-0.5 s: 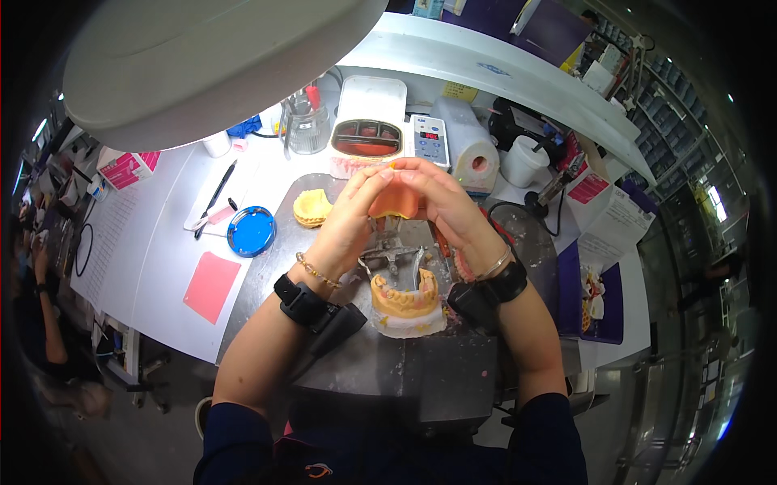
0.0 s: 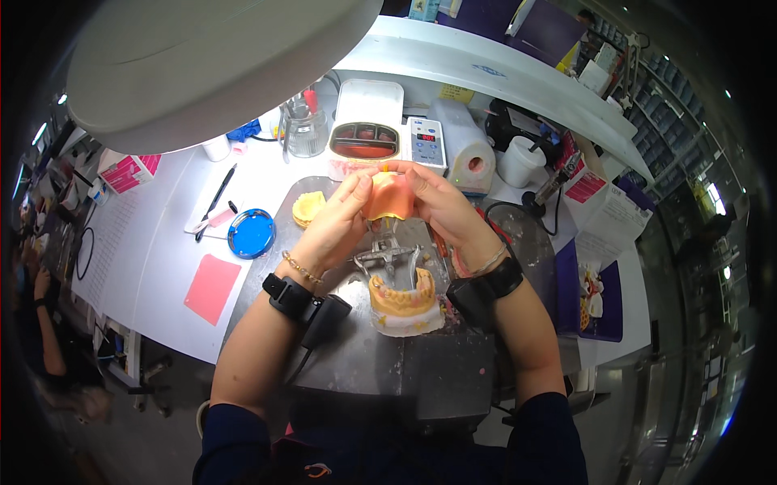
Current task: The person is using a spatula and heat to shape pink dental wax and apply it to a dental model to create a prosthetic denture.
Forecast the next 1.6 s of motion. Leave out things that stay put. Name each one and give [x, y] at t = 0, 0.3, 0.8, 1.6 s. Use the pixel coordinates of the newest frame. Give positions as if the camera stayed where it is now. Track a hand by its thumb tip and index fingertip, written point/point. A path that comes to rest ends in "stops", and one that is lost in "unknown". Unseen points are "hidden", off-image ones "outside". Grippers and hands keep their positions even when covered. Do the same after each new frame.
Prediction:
left hand: [367, 176]/[384, 170] [368, 181]/[386, 172] [382, 207]/[383, 174] [383, 215]/[382, 175]
right hand: [404, 171]/[382, 169] [404, 175]/[384, 167] [396, 212]/[386, 165] [412, 188]/[385, 169]

